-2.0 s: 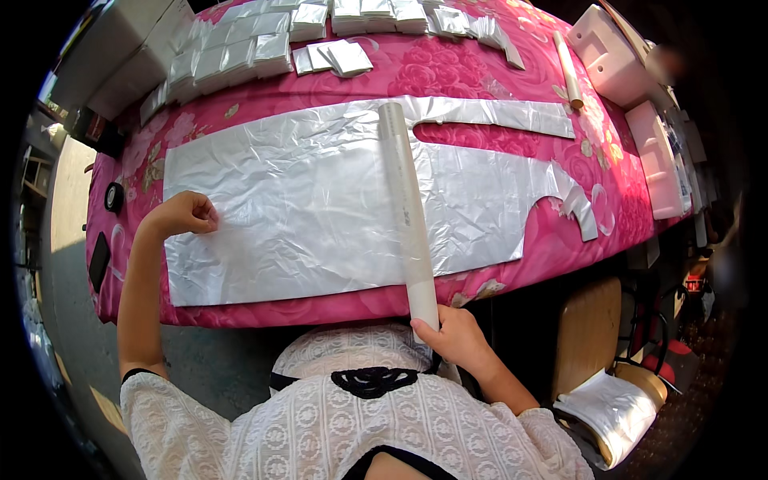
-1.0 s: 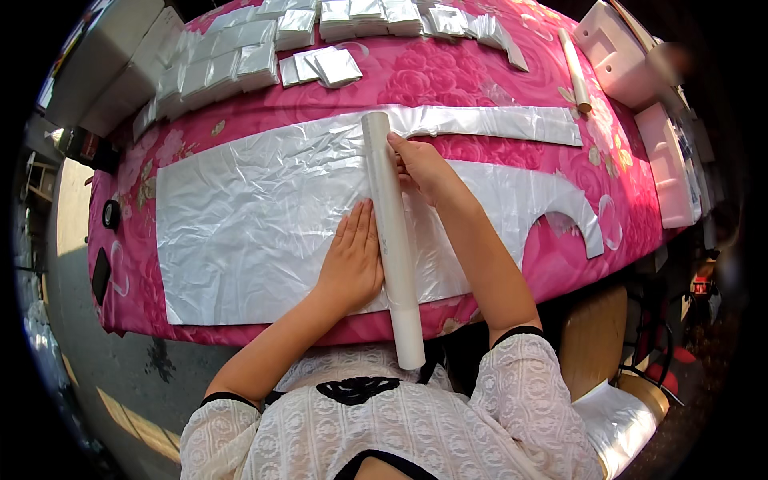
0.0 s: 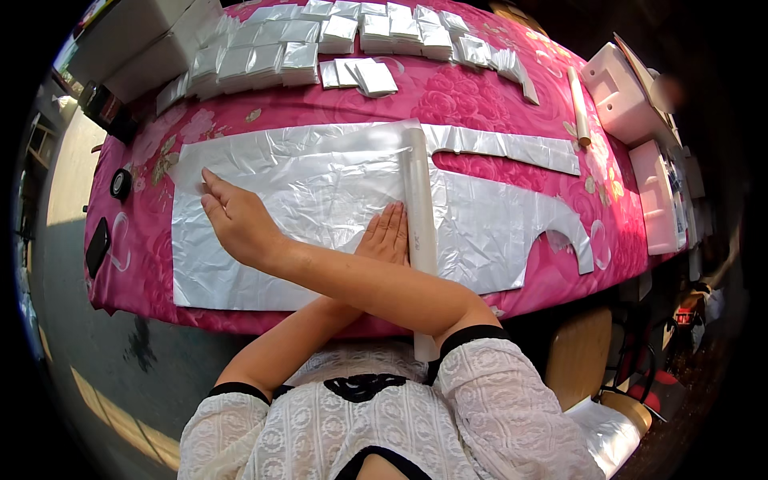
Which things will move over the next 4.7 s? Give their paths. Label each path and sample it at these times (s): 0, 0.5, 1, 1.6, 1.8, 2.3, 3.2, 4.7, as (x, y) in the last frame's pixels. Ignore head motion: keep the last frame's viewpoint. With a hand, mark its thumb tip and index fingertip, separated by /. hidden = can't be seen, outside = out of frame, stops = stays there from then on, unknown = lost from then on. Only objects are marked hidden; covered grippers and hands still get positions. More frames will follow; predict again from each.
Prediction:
white plastic tube: (422, 240) (422, 240) (365, 240) (236, 255) (207, 246) (211, 233) (315, 222) (301, 330)
translucent white plastic apron: (312, 204) (294, 216) (299, 220) (235, 234) (212, 228) (213, 207) (328, 178) (390, 212)
left hand: (405, 253)/(400, 212) (408, 260)/(405, 213) (294, 266)/(272, 210) (218, 327)/(201, 296) (234, 331)/(191, 302) (214, 339)/(250, 307) (287, 273)/(307, 272) (241, 374)/(246, 349)
right hand: (203, 198)/(203, 172) (355, 255)/(336, 228) (336, 276)/(318, 234) (242, 259)/(218, 232) (184, 251)/(170, 223) (188, 189)/(204, 169) (290, 213)/(306, 199) (440, 131)/(439, 136)

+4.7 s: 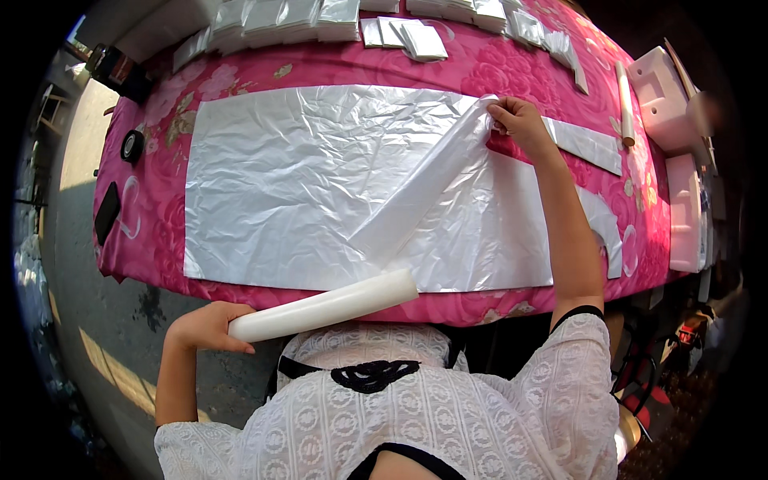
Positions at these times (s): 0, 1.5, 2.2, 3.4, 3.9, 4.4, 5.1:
white plastic tube: (322, 308) (481, 160) (381, 118) (382, 127) stops
translucent white plastic apron: (426, 186) (375, 196) (377, 210) (377, 183) (379, 179) (380, 185) (370, 201)
left hand: (255, 353)/(261, 326) (383, 317)/(390, 258) (361, 320)/(381, 292) (351, 224)/(336, 178) (379, 253)/(377, 204) (361, 220)/(375, 194) (360, 220)/(339, 181)
right hand: (487, 106)/(486, 111) (501, 193)/(502, 160) (417, 127)/(401, 100) (393, 198)/(398, 217) (397, 217)/(391, 182) (411, 202)/(386, 185) (390, 207)/(396, 213)

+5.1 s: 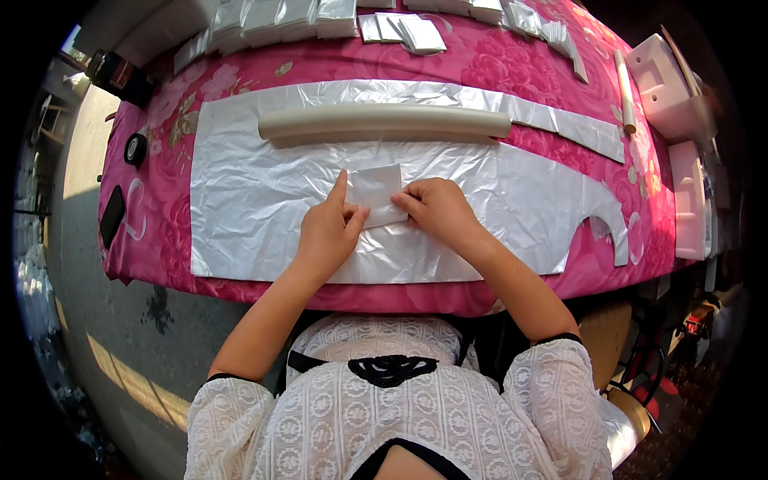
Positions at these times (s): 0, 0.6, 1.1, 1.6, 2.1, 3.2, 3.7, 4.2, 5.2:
white plastic tube: (384, 121) (384, 121) (384, 121) (384, 121) (384, 121) (402, 193) (457, 213) (473, 213) (467, 214)
translucent white plastic apron: (376, 196) (378, 191) (384, 193) (366, 217) (355, 271) (449, 42) stops
translucent white plastic apron: (390, 246) (390, 246) (390, 246) (390, 246) (390, 246) (390, 246) (472, 188) (500, 205) (376, 189)
left hand: (366, 213)/(344, 176) (365, 210)/(346, 161) (408, 236)/(375, 163) (334, 300)/(346, 303) (331, 304)/(330, 285) (431, 255)/(426, 200) (476, 280)/(482, 210) (476, 249)/(472, 225) (283, 199)/(286, 194)
right hand: (395, 199)/(401, 205) (392, 186)/(406, 205) (397, 198)/(410, 202) (326, 241)/(323, 193) (362, 260)/(365, 255) (454, 258)/(452, 220) (595, 210)/(600, 197) (481, 262)/(488, 244) (452, 316)/(476, 304)

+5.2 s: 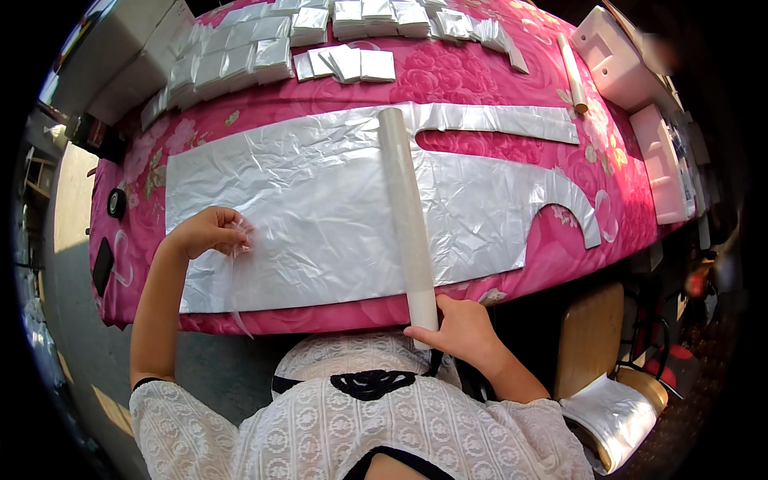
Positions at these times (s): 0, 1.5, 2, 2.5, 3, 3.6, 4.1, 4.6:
white plastic tube: (409, 226) (410, 227) (410, 227) (410, 227) (332, 235) (206, 258) (201, 236) (294, 228)
translucent white plastic apron: (330, 216) (327, 208) (315, 204) (296, 213) (276, 216) (211, 228) (206, 200) (305, 182)
left hand: (243, 237)/(247, 232) (390, 249)/(385, 204) (373, 241)/(351, 183) (209, 239)/(207, 232) (155, 270)/(152, 255) (219, 334)/(196, 316) (206, 346)/(246, 306) (284, 296)/(296, 285)
right hand: (412, 325)/(439, 311) (529, 92)/(515, 84) (380, 129)/(366, 83) (382, 211)/(382, 153) (293, 302)/(270, 267) (191, 268)/(175, 243) (175, 203)/(184, 185) (263, 238)/(280, 216)

